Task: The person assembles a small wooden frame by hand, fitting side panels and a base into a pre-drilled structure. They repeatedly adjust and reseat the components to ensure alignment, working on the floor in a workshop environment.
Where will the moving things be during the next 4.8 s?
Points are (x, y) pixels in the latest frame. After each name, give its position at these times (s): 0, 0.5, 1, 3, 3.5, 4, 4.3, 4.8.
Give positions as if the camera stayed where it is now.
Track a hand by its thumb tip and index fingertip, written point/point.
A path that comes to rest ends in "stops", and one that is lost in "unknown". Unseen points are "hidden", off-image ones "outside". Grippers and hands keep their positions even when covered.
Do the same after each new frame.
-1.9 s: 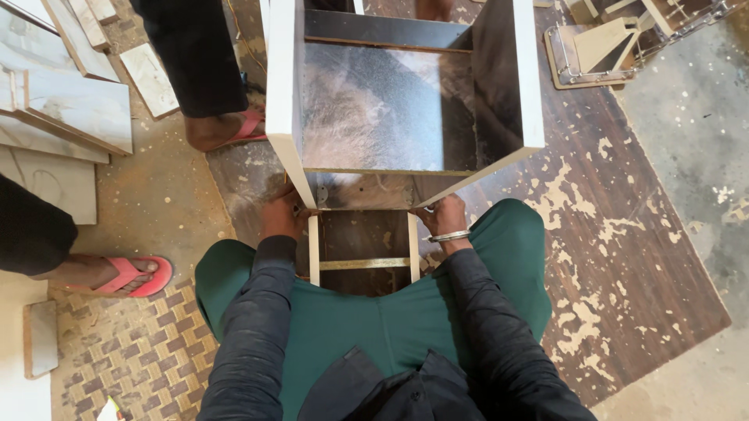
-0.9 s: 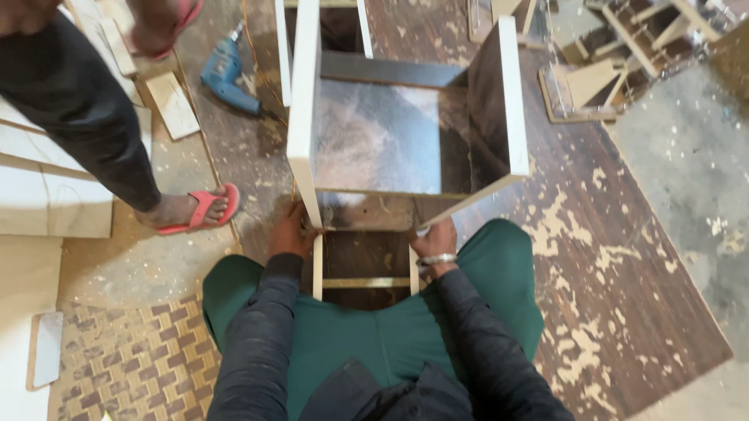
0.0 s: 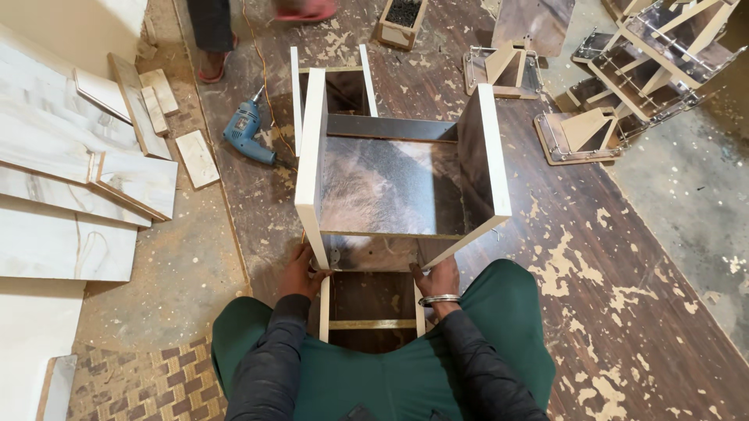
open laminated wooden frame with white edges: (392, 187) (380, 185) (360, 191) (393, 187) (403, 187) (402, 191) (408, 189) (411, 190)
wooden-handled hammer: hidden hidden hidden (459, 39) (376, 258) (363, 261) hidden hidden
left hand: (336, 268)/(324, 238) (334, 262)/(319, 231) (331, 260)/(317, 253) (340, 262)/(323, 242) (337, 277)/(320, 239) (339, 266)/(324, 232) stops
right hand: (409, 261)/(420, 256) (404, 259)/(418, 242) (405, 264)/(422, 244) (463, 7)/outside (396, 281)/(390, 261) (356, 257)/(367, 241) (359, 246)/(366, 226) (351, 238)/(353, 212)

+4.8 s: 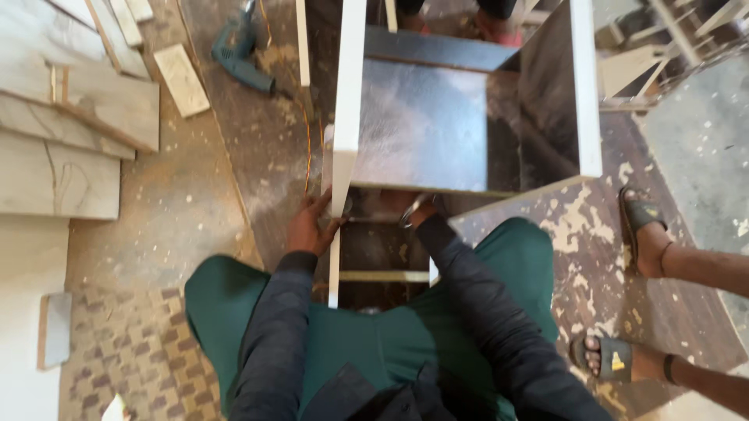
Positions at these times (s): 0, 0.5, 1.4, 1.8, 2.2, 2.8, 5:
left hand: (351, 216)/(336, 176) (352, 213)/(332, 180) (345, 220)/(336, 201) (347, 219)/(336, 204) (346, 217)/(336, 201) (345, 217)/(339, 206) (377, 232)/(374, 219)
right hand: (365, 180)/(367, 150) (366, 187)/(363, 159) (423, 224)/(432, 201) (420, 227)/(436, 206) (420, 224)/(430, 188) (418, 224)/(432, 188) (424, 220)/(438, 183)

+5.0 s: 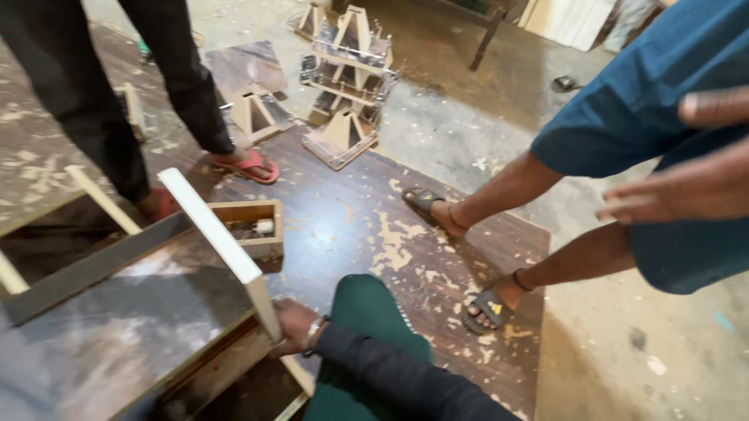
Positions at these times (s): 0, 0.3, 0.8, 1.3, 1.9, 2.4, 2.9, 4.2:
open laminated wooden frame with white edges: (135, 310) (116, 335) (116, 335) (116, 335) (125, 332) (129, 330) (131, 328) (127, 332)
left hand: (231, 400)/(220, 390) (235, 402)/(226, 390) (223, 380)/(210, 365) (228, 384)/(223, 379) (231, 387)/(204, 359) stops
right hand: (262, 352)/(250, 312) (277, 350)/(286, 323) (255, 357)/(250, 345) (270, 336)/(275, 336) (261, 341)/(267, 323) (267, 334)/(273, 323) (265, 334)/(278, 327) (256, 331)/(266, 319)

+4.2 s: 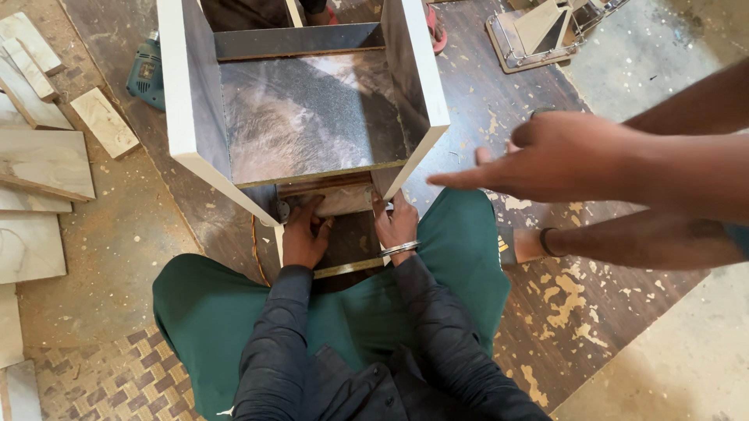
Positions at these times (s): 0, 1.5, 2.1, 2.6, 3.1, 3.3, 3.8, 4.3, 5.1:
open laminated wooden frame with white edges: (310, 117) (306, 116) (302, 119) (290, 128) (300, 119) stops
small white piece: (389, 206) (418, 187) hidden hidden hidden hidden hidden hidden hidden
left hand: (332, 218)/(323, 188) (348, 228)/(333, 203) (344, 227)/(332, 203) (325, 219)/(324, 213) (269, 224)/(257, 216) (283, 223)/(262, 193) (282, 224)/(274, 203) (283, 220)/(274, 207) (287, 220)/(277, 207)
right hand: (373, 189)/(383, 184) (423, 187)/(435, 171) (437, 229)/(421, 218) (454, 148)/(400, 176) (388, 189)/(400, 176) (369, 200)/(381, 197) (369, 201)/(379, 187) (367, 203)/(376, 183) (362, 207)/(378, 188)

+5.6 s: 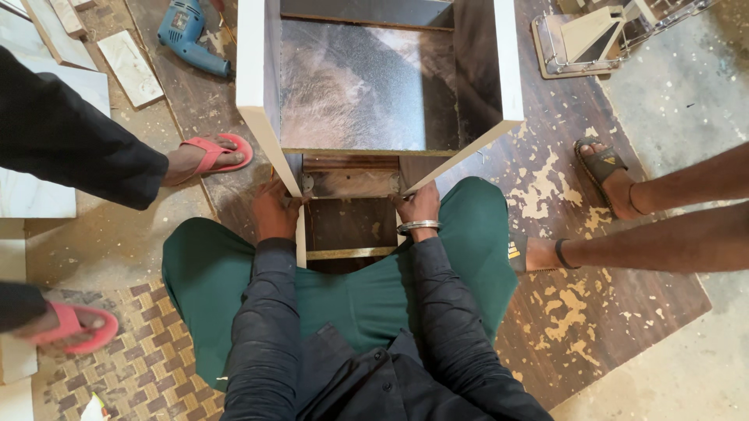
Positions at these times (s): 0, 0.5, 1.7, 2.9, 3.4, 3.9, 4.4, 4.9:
open laminated wooden frame with white edges: (370, 88) (367, 87) (357, 93) (377, 90) (376, 91) (358, 95) (358, 95) (349, 87)
left hand: (308, 193)/(299, 178) (309, 192)/(303, 174) (310, 191)/(300, 174) (206, 286)/(221, 244) (222, 296)/(235, 271) (278, 212)/(270, 193) (311, 186)/(300, 172) (313, 183)/(305, 167)
right hand: (386, 191)/(406, 174) (387, 182)/(406, 167) (392, 182)/(409, 166) (391, 186)/(400, 173) (396, 184)/(403, 168) (393, 184)/(399, 164) (392, 183)/(401, 171) (396, 174)/(408, 157)

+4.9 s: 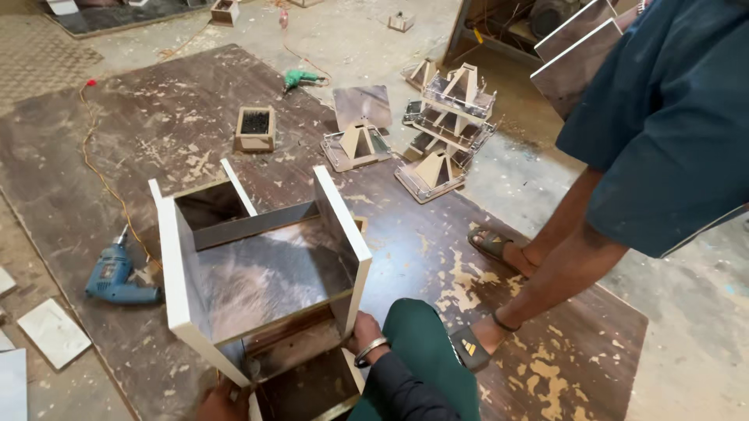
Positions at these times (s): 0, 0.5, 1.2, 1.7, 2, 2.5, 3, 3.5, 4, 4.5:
open laminated wooden frame with white edges: (267, 275) (274, 275) (287, 260) (284, 264) (286, 266) (279, 266) (287, 257) (288, 261) (284, 266) (276, 268)
left hand: (256, 374)/(245, 361) (258, 375)/(245, 365) outside outside outside outside (249, 365)/(236, 359) (251, 370)/(235, 348) (252, 372)/(238, 362) (253, 373)/(235, 366)
right hand: (331, 330)/(337, 310) (331, 331)/(342, 316) (321, 332)/(331, 311) (325, 331)/(330, 312) (326, 333)/(335, 316) (325, 334)/(338, 310) (335, 335)/(336, 306) (332, 343)/(331, 320) (349, 330)/(350, 323) (337, 346)/(342, 331)

